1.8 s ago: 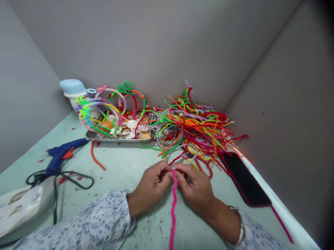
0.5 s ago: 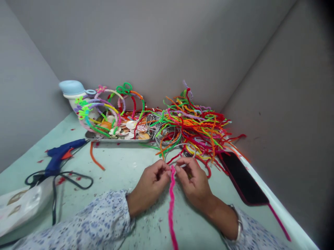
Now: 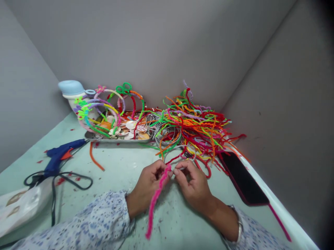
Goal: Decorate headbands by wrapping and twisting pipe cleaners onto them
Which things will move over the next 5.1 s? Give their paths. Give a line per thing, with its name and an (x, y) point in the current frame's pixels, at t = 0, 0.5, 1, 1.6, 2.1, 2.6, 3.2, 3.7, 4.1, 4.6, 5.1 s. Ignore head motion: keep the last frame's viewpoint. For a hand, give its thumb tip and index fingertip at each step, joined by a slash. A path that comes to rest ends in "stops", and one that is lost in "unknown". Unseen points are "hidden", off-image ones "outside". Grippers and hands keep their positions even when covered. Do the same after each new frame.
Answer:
pink pipe cleaner: (156, 197) (150, 159) (148, 159) (151, 154) (158, 144) (164, 143) (165, 140) (166, 139) (169, 139) (170, 139) (171, 140)
thin gray headband: (184, 158) (181, 156) (181, 155) (183, 153) (183, 153) (183, 150) (185, 153) (184, 152) (186, 152) (187, 152) (190, 152)
left hand: (172, 171)/(168, 177) (171, 172)/(168, 176) (170, 169)/(168, 176) (170, 168)/(168, 177) (169, 169)/(166, 178) (171, 170)/(171, 167) (172, 171)/(173, 168) (172, 172)/(174, 168) (172, 171)/(174, 170) (172, 171)/(174, 168) (171, 172)/(174, 172)

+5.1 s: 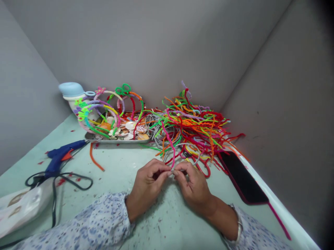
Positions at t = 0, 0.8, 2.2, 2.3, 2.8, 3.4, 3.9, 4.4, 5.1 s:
pink pipe cleaner: (170, 140) (175, 147) (178, 175) (178, 175) (181, 164) (186, 169) (192, 181) (193, 208) (196, 224)
thin gray headband: (188, 151) (190, 150) (186, 152) (186, 152) (179, 148) (182, 155) (179, 155) (177, 175) (171, 169)
left hand: (170, 171)/(173, 172) (169, 171)/(172, 173) (164, 165)/(167, 167) (164, 165)/(166, 167) (164, 161)/(164, 163) (170, 169)/(170, 170) (165, 180)/(164, 180) (158, 203)/(159, 200) (157, 196)/(157, 203)
right hand: (177, 171)/(175, 172) (176, 173)/(174, 172) (179, 174)/(174, 172) (180, 175)/(175, 173) (166, 179)/(164, 171) (170, 175)/(169, 167) (167, 185)/(166, 175) (163, 201)/(161, 201) (165, 204)/(159, 204)

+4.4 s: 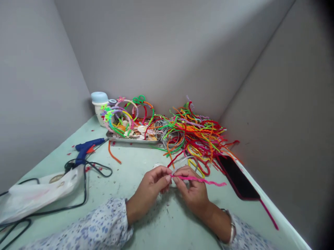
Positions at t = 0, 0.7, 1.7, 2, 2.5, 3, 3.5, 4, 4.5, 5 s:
pink pipe cleaner: (197, 180) (200, 190) (197, 205) (196, 202) (201, 193) (189, 185) (191, 176) (190, 181) (191, 179) (190, 183)
thin gray headband: (186, 159) (181, 156) (184, 156) (183, 156) (181, 157) (179, 154) (185, 152) stops
left hand: (173, 176)/(173, 177) (172, 174)/(171, 179) (170, 178)/(173, 181) (171, 179)/(174, 182) (171, 178)/(173, 183) (167, 164)/(168, 168) (171, 160)/(173, 163) (174, 168)/(174, 169) stops
right hand: (176, 177)/(175, 177) (176, 181)/(173, 178) (181, 184)/(174, 179) (179, 182)/(173, 177) (177, 177)/(174, 175) (182, 172)/(182, 164) (178, 164)/(177, 160) (179, 163)/(178, 166) stops

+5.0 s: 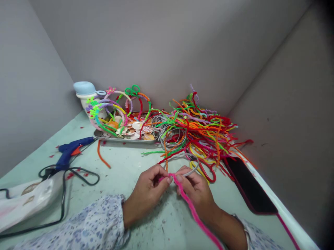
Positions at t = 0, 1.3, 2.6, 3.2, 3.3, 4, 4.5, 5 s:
pink pipe cleaner: (191, 206) (171, 149) (180, 148) (182, 149) (181, 148) (181, 148) (182, 148) (185, 150)
left hand: (170, 178)/(168, 183) (168, 173)/(163, 185) (168, 178)/(170, 178) (170, 178)/(172, 175) stops

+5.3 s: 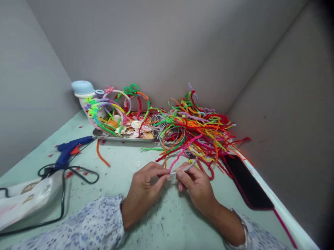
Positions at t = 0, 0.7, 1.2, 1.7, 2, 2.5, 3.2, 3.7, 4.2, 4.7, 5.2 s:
pink pipe cleaner: (183, 150) (188, 157) (188, 157) (181, 162) (185, 164) (193, 173) (198, 176) (201, 185) (203, 195) (198, 185) (199, 190)
thin gray headband: (188, 165) (188, 164) (187, 163) (179, 152) (178, 155) (177, 152) (182, 160) (183, 159) (187, 159) (188, 167) (191, 168)
left hand: (168, 176)/(172, 173) (168, 178)/(171, 179) (168, 175)/(171, 178) (164, 168)/(164, 171) (165, 169)/(166, 173) (165, 168)/(164, 170) (167, 172)/(169, 176) (167, 175)/(170, 179) (169, 178)/(172, 182) (169, 175)/(171, 181) (172, 181)/(173, 187)
right hand: (178, 171)/(176, 176) (176, 173)/(175, 178) (176, 172)/(175, 177) (172, 174)/(171, 178) (178, 169)/(177, 169) (169, 184)/(172, 168) (174, 178)/(174, 179) (173, 183)/(172, 183) (173, 187)/(171, 184) (179, 175)/(176, 171) (180, 174)/(175, 178)

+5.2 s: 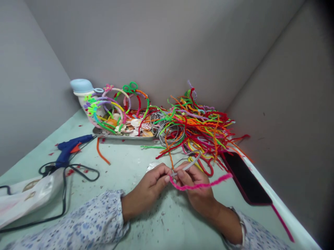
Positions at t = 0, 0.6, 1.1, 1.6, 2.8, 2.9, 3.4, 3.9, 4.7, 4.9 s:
pink pipe cleaner: (198, 186) (197, 184) (194, 170) (190, 160) (183, 152) (184, 150) stops
left hand: (172, 177)/(173, 183) (169, 175)/(169, 175) (171, 174)/(167, 176) (172, 174)/(167, 177) (170, 171)/(168, 179) (169, 170)/(169, 176) (168, 174)/(171, 172) (170, 173)/(170, 171) (170, 174)/(171, 172) (169, 173)/(169, 170)

